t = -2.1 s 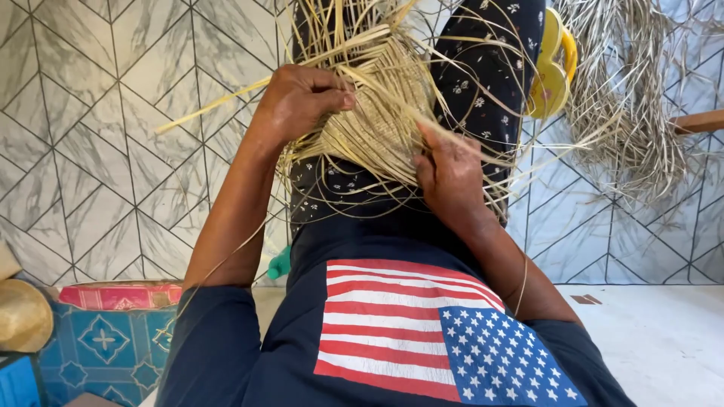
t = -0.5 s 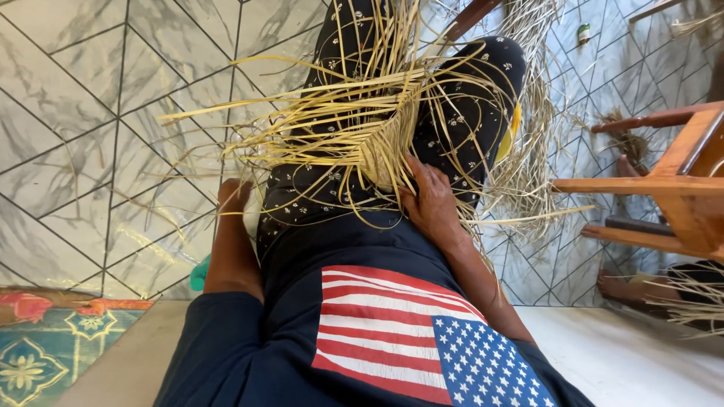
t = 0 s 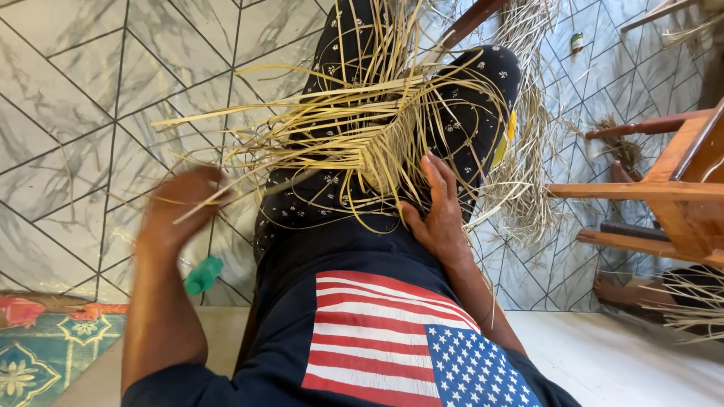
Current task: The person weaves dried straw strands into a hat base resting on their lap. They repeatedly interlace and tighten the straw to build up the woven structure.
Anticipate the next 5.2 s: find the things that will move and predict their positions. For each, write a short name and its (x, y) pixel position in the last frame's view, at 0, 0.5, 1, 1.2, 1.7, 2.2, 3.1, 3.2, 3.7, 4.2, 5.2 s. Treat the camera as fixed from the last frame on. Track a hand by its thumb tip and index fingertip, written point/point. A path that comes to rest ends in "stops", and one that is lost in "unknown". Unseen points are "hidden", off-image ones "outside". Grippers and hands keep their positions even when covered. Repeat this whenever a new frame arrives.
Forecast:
partly woven straw hat base: (385, 145) (400, 154) (397, 147) (397, 149) (387, 152) (387, 148) (392, 147) (390, 146) (387, 148) (391, 163) (395, 151)
left hand: (215, 191)/(212, 189) (334, 100)/(306, 70) (379, 141)/(375, 144) (368, 149)/(364, 146) (358, 154)/(354, 153) (359, 161)/(356, 157) (361, 162)/(357, 160) (361, 164)/(358, 162) (359, 164)/(361, 161) (355, 163)/(359, 163) (351, 162)/(353, 158)
right hand: (401, 198)/(427, 157) (421, 204)/(442, 172) (413, 195)/(401, 178) (416, 203)/(406, 195) (389, 161)/(395, 166) (373, 162)/(378, 168) (370, 173)/(388, 182) (375, 170)/(391, 179) (387, 160)/(380, 163) (353, 130)/(366, 136) (366, 157)/(385, 163)

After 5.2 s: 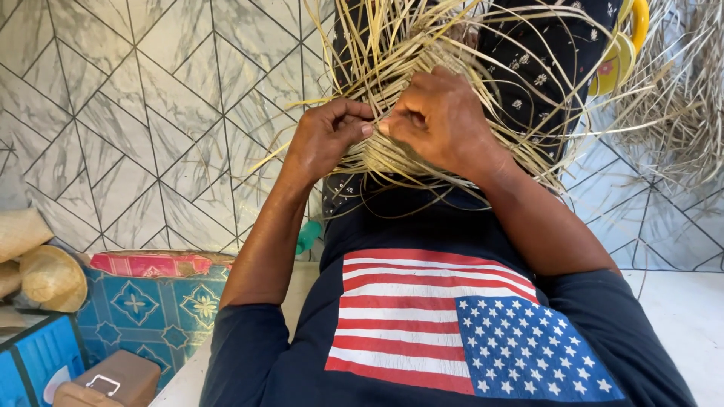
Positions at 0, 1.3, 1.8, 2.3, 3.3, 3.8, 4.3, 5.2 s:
partly woven straw hat base: (419, 107) (420, 107) (424, 108) (423, 105) (421, 113) (422, 128) (420, 126) (410, 127)
right hand: (383, 121)/(408, 124) (390, 132)/(402, 140) (388, 144)/(406, 145) (381, 148)/(402, 150) (403, 122)/(410, 125) (385, 106)/(390, 117) (386, 103)/(394, 108) (394, 106)/(401, 107)

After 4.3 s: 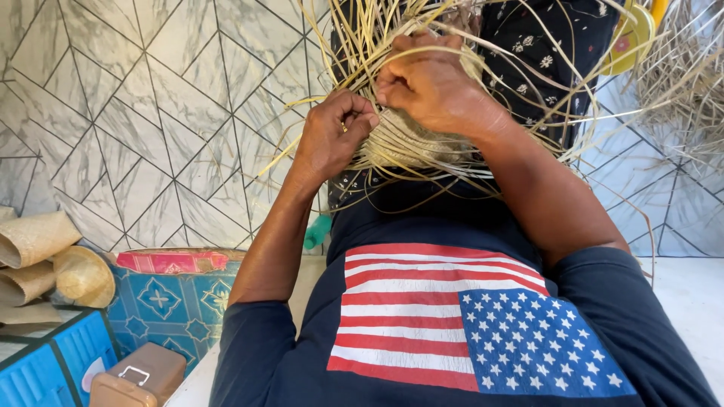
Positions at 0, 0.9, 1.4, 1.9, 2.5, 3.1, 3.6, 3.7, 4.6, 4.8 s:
partly woven straw hat base: (419, 113) (407, 115) (421, 101) (416, 80) (417, 110) (423, 114) (416, 113) (416, 111) (425, 95) (424, 105)
left hand: (372, 118)/(370, 121) (371, 116)/(371, 118) (371, 119)/(365, 122) (371, 98)/(375, 99) (382, 106)/(381, 106) (382, 109)/(370, 114) (377, 105)/(371, 109) (378, 107)/(374, 112) (379, 101)/(377, 106) (383, 104)/(384, 112)
right hand: (382, 91)/(390, 95) (389, 93)/(396, 93) (356, 100)/(370, 103) (381, 138)/(391, 136) (425, 99)/(418, 87) (388, 89)/(397, 112) (374, 71)/(367, 61) (365, 62)/(361, 63) (418, 121)/(421, 117) (426, 87)/(424, 96)

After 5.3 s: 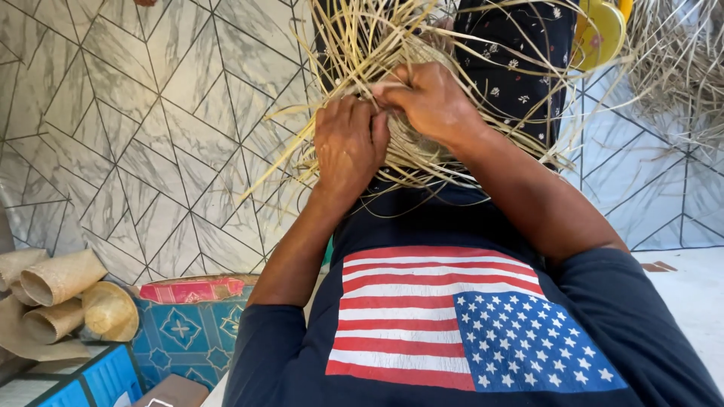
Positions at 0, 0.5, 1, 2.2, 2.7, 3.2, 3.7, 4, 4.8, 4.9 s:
left hand: (379, 116)/(373, 114) (368, 112)/(366, 116) (363, 115)/(352, 128) (368, 103)/(364, 115) (368, 106)/(362, 120) (362, 96)/(365, 112) (374, 101)/(369, 112) (373, 103)/(370, 110) (378, 98)/(371, 114) (382, 97)/(375, 110)
right hand: (381, 94)/(382, 104) (373, 88)/(367, 78) (351, 86)/(365, 81) (383, 104)/(391, 113) (390, 103)/(389, 84) (383, 97)/(392, 86) (388, 85)/(386, 89) (393, 92)/(398, 97) (546, 90)/(613, 65) (556, 172)/(609, 181)

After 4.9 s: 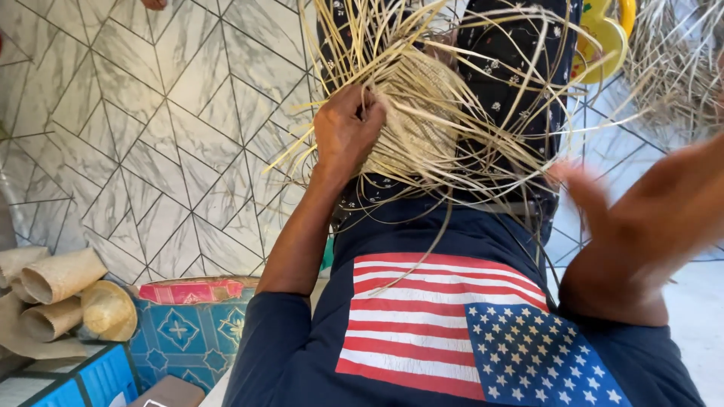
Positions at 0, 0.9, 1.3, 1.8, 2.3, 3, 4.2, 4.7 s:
partly woven straw hat base: (415, 115) (404, 116) (385, 129) (384, 137) (385, 142) (400, 139) (411, 126) (403, 121)
left hand: (380, 100)/(373, 114) (256, 0)/(263, 14) (286, 102)/(293, 126) (346, 134)/(341, 133) (334, 112)/(314, 116) (369, 108)/(355, 129) (370, 148)/(363, 119) (370, 133)/(372, 127)
right hand: (552, 181)/(605, 190) (404, 140)/(392, 125) (400, 104)/(387, 100) (389, 101)/(376, 113) (374, 110)/(367, 114) (374, 107)/(383, 110) (414, 240)/(382, 219) (399, 139)/(403, 142)

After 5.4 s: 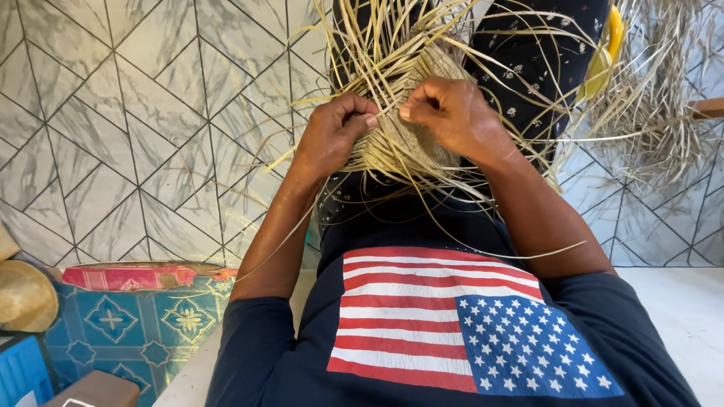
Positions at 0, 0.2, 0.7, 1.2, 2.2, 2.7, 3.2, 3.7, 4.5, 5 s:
partly woven straw hat base: (409, 115) (412, 115) (411, 116) (407, 109) (413, 107) (423, 105) (418, 106) (422, 103) (413, 113) (412, 99)
left hand: (376, 117)/(381, 112) (376, 117)/(380, 112) (387, 119)/(391, 112) (326, 161)/(325, 144) (369, 116)/(367, 112) (372, 122)/(373, 115) (377, 119)/(378, 110) (384, 114)/(384, 104) (381, 112)/(375, 112) (372, 102)/(375, 104)
right hand: (403, 113)/(408, 117) (393, 125)/(399, 125) (394, 121)/(406, 125) (392, 147)/(401, 143) (401, 119)/(406, 120) (403, 145)/(401, 147) (389, 122)/(407, 123) (395, 120)/(404, 119) (374, 86)/(384, 85) (402, 115)/(403, 117)

